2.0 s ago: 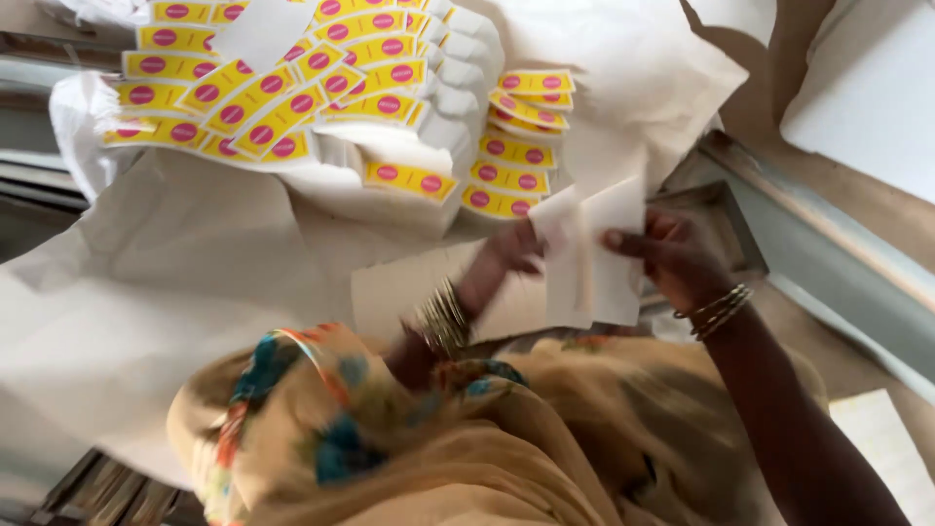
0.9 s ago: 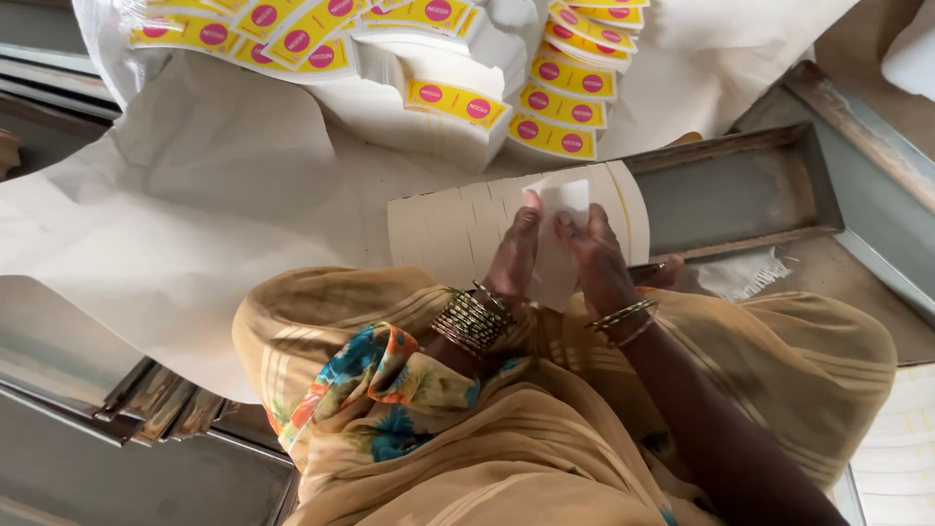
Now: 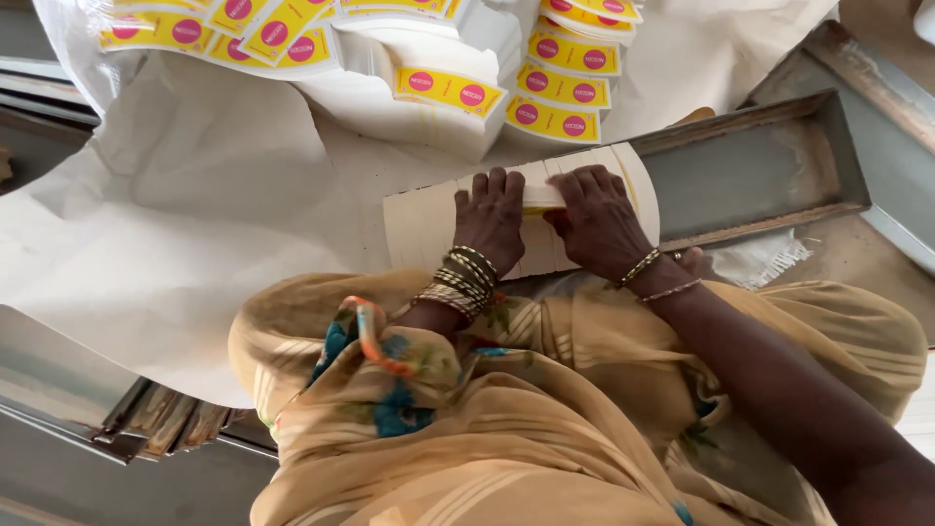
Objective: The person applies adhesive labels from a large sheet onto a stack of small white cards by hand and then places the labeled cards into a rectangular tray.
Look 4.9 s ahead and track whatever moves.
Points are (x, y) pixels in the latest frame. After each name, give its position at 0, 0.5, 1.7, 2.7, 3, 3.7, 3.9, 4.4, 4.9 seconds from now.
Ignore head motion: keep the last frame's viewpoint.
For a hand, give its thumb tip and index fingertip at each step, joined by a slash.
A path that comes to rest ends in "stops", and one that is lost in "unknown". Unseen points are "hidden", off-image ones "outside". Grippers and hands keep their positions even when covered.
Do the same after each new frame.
stack of yellow printed paper cup blanks: (539, 199) (533, 194) (645, 151) (618, 189) (613, 202) (610, 198) (638, 207) stops
stack of yellow printed paper cup blanks: (592, 12) (592, 12) (592, 12) (592, 12) (592, 12) (592, 12) (592, 12) outside outside
left hand: (519, 230)/(516, 187) (495, 222)/(500, 184) (517, 190)/(490, 129) (602, 214)/(610, 210) (590, 217)/(590, 187) (599, 249)/(582, 179) (552, 187)/(537, 131) outside outside
right hand: (551, 220)/(553, 183) (562, 219)/(551, 171) (658, 173)/(669, 176) (616, 203)/(633, 196) (607, 212)/(618, 212) (611, 218)/(634, 234) (639, 191)/(657, 191) (561, 53)/outside (568, 33)/(566, 10)

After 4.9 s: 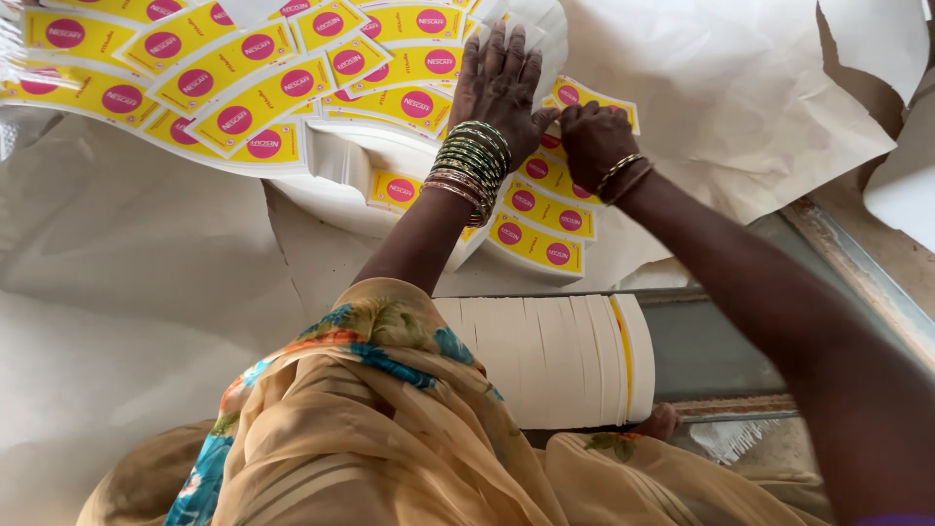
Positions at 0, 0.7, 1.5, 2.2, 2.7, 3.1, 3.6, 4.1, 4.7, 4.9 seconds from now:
stack of yellow printed paper cup blanks: (592, 114) (616, 77) (585, 397) outside (544, 472) outside (536, 418) (550, 421) (533, 401) (526, 378)
left hand: (559, 110)/(532, 43) (550, 102)/(534, 38) (564, 355)/(560, 326) (502, 399)/(542, 373) (506, 324)/(550, 319) (551, 344)/(570, 329) (512, 392)/(505, 323) (506, 354)/(499, 313) (502, 384)/(492, 305) (486, 354)/(482, 305)
right hand: (576, 142)/(577, 120) (594, 111)/(586, 93) (562, 363)/(582, 325) (738, 431)/(708, 399) (557, 368)/(574, 334) (598, 461)/(591, 417) (538, 379)/(542, 332) (545, 398)/(570, 341) (531, 389)/(549, 315) (539, 371)/(549, 303)

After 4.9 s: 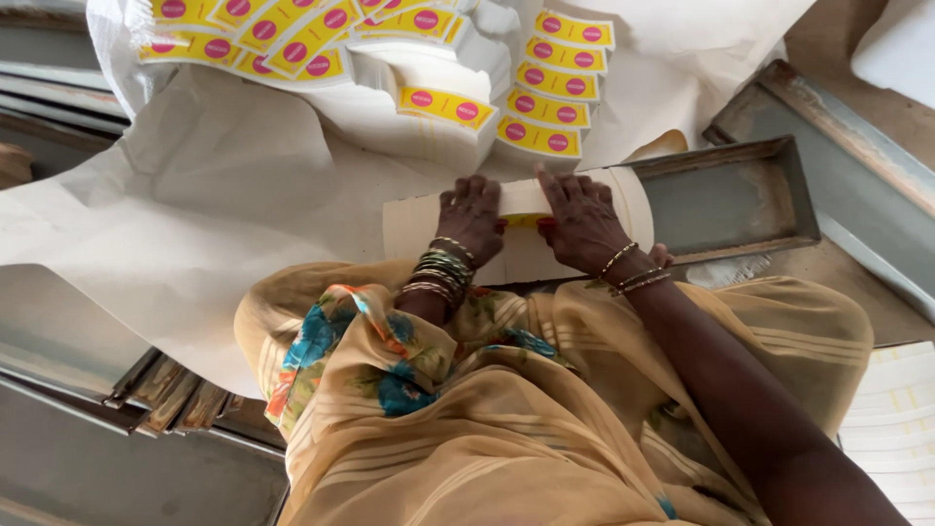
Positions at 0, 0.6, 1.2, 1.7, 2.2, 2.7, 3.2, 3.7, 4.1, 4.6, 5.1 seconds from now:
stack of yellow printed paper cup blanks: (522, 202) (543, 191) (532, 201) (538, 198) (528, 203) (731, 126) (676, 188) (635, 200) (632, 199) (636, 203) hidden
left hand: (501, 234)/(494, 191) (530, 209)/(525, 158) (499, 228)/(502, 183) (503, 222)/(501, 190) (508, 221)/(501, 191) (624, 198)/(626, 175) (643, 226)/(630, 225) (625, 200)/(626, 199) (630, 208)/(629, 163) (591, 231)/(586, 177) (473, 47)/(454, 18)
right hand: (546, 236)/(545, 170) (550, 223)/(557, 170) (559, 225)/(556, 164) (560, 219)/(561, 152) (552, 227)/(552, 179) (728, 154)/(755, 144) (677, 205)/(702, 194) (614, 234)/(640, 217) (619, 236)/(641, 225) (633, 244)/(647, 226) (528, 152)/(533, 107)

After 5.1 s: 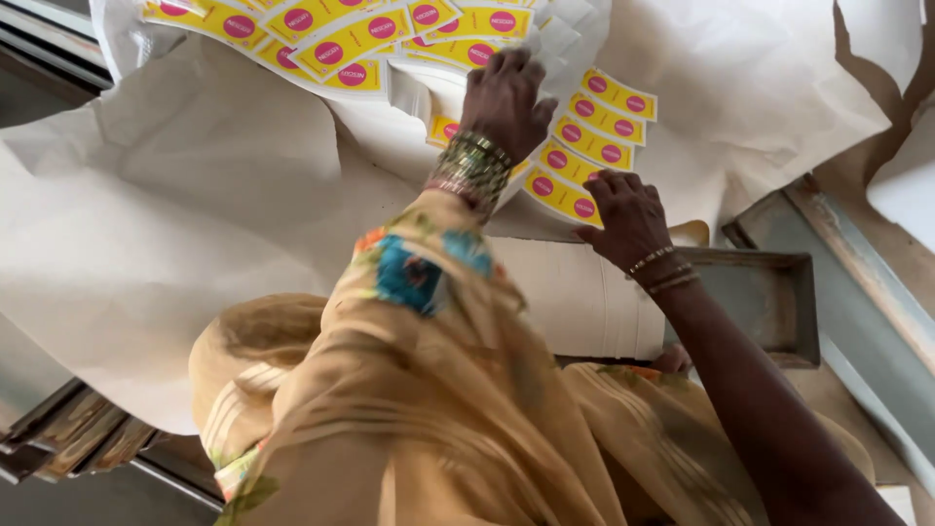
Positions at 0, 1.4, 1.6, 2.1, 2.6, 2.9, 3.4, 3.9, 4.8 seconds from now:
stack of yellow printed paper cup blanks: (592, 143) (575, 151) (590, 146) (586, 143) (586, 143) (586, 143) (578, 152) (582, 148) (571, 311)
left hand: (553, 107)/(542, 71) (550, 87)/(543, 50) (557, 86)/(550, 44) (555, 84)/(546, 43) (555, 83)/(547, 40) (555, 90)/(546, 48) (553, 91)/(546, 51) (555, 90)/(548, 48) (589, 334)/(589, 311)
right hand: (578, 230)/(596, 186) (559, 175)/(554, 178) (564, 185)/(565, 184) (579, 193)/(576, 181) (584, 199)/(580, 189) (566, 206)/(563, 175) (574, 184)/(567, 179) (606, 168)/(614, 149) (566, 325)/(607, 298)

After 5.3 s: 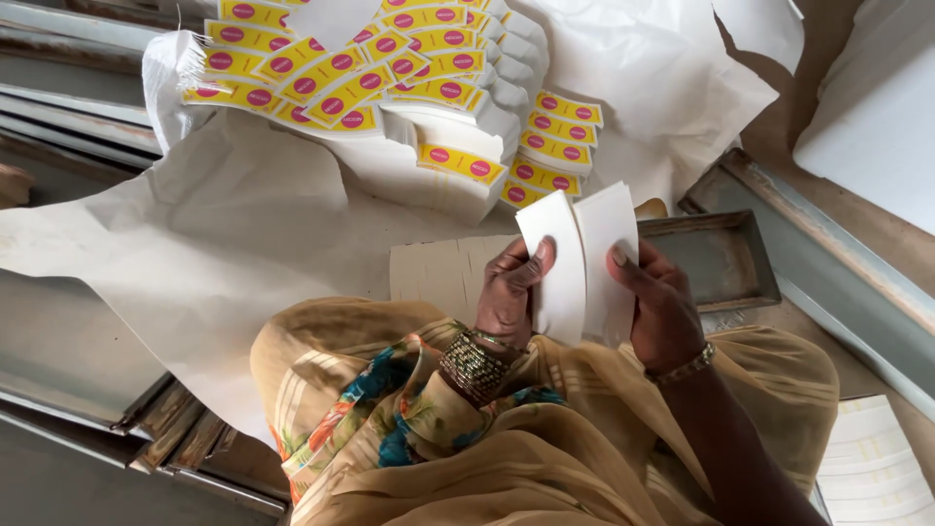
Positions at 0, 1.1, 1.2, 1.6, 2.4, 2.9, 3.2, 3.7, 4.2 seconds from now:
stack of yellow printed paper cup blanks: (581, 266) (587, 284) (581, 272) (564, 263) (527, 282) (530, 246) (534, 247) (542, 253) (532, 247)
left hand: (544, 242)/(557, 236) (555, 255)/(572, 246) (538, 247)/(542, 240) (521, 232)/(526, 238) (527, 225)/(535, 238) (501, 278)/(506, 238) (496, 268)/(502, 237) (520, 271)/(508, 242) (503, 271)/(506, 239)
right hand: (618, 252)/(601, 239) (623, 265)/(595, 254) (623, 263)/(617, 263) (608, 240)/(597, 245) (562, 275)/(554, 235) (546, 268)/(546, 229) (553, 266)/(550, 218) (558, 268)/(564, 229) (553, 274)/(549, 220)

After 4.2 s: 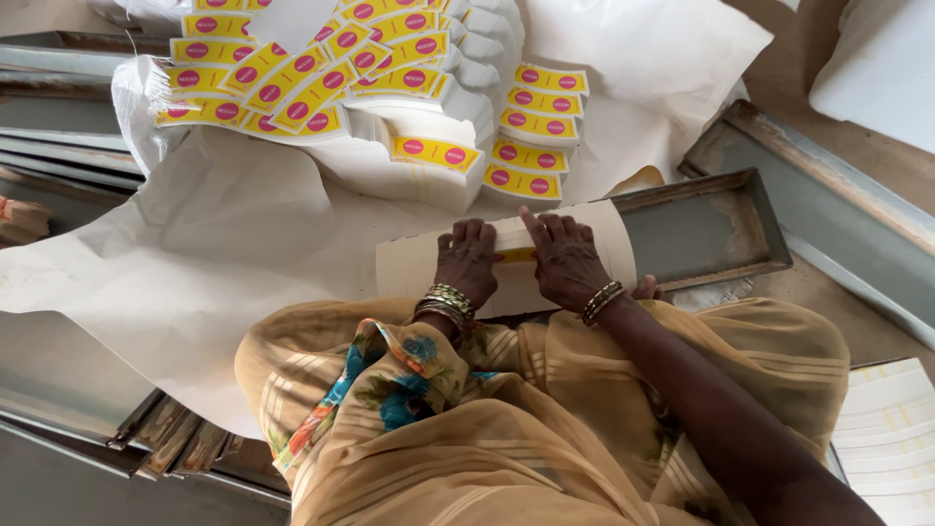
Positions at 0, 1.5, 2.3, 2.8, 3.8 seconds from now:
stack of yellow printed paper cup blanks: (513, 238) (512, 238) (507, 241) (523, 237) (654, 218)
left hand: (490, 264)/(489, 232) (479, 269)/(479, 233) (477, 263)/(474, 231) (514, 256)/(496, 230) (613, 267)/(622, 261)
right hand: (540, 262)/(528, 208) (549, 256)/(534, 206) (536, 266)/(528, 226) (543, 259)/(544, 215) (661, 222)/(679, 208)

